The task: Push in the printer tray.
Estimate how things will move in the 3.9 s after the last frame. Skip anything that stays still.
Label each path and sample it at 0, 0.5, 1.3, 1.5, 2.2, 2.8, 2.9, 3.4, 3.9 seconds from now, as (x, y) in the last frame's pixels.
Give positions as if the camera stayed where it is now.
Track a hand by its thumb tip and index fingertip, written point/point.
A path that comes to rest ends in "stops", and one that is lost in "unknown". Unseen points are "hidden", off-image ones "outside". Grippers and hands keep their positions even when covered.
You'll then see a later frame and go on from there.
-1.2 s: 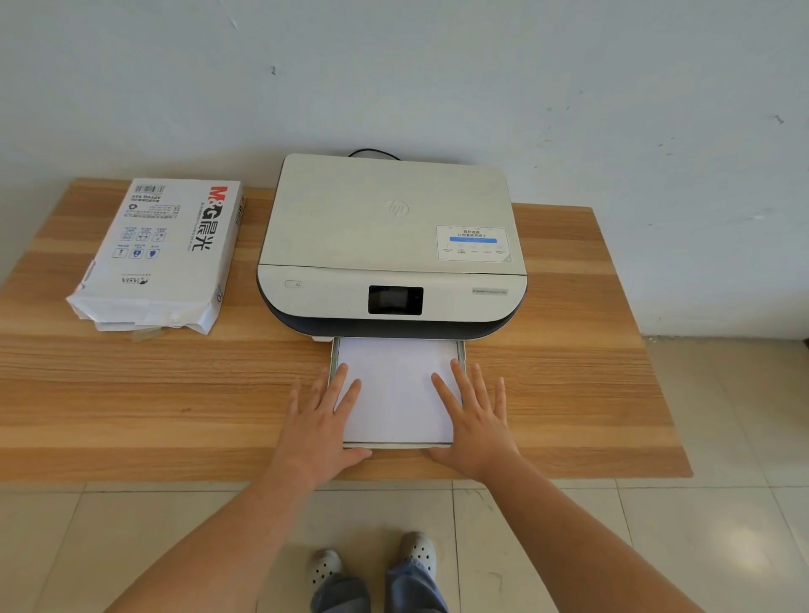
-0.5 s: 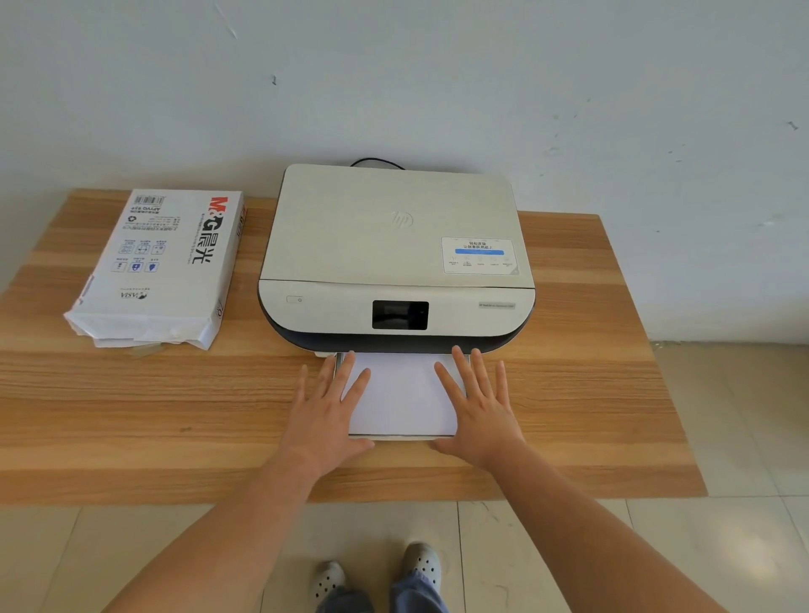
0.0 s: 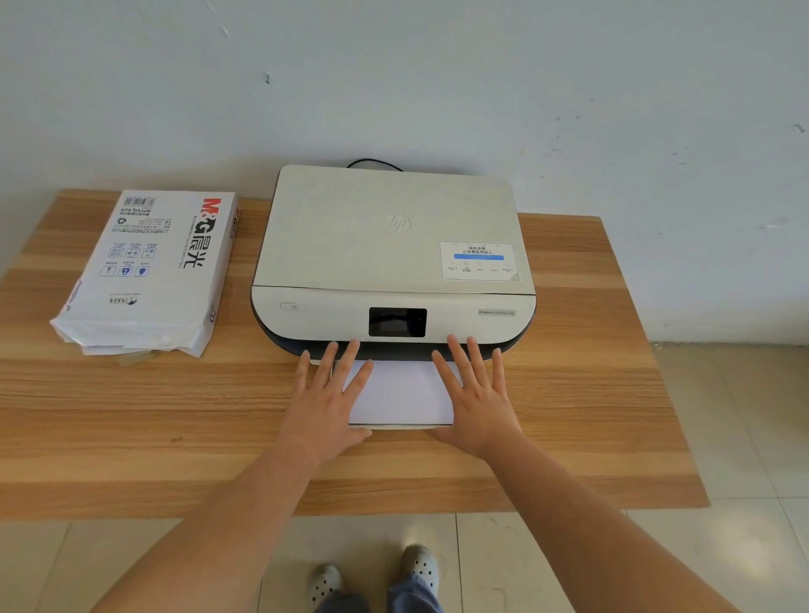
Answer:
printer paper tray with white paper: (398, 393) (401, 380) (398, 372) (398, 371) (399, 366) stops
left hand: (375, 424)/(369, 354) (374, 401)/(370, 328) (372, 385)/(360, 309) (371, 383)/(359, 310) (353, 377)/(358, 312) stops
right hand: (428, 426)/(440, 351) (431, 401)/(440, 327) (432, 386)/(440, 311) (431, 386)/(440, 313) (433, 375)/(441, 310) (433, 375)/(439, 311) (433, 376)/(439, 312) (432, 371)/(438, 310) (432, 368)/(438, 307)

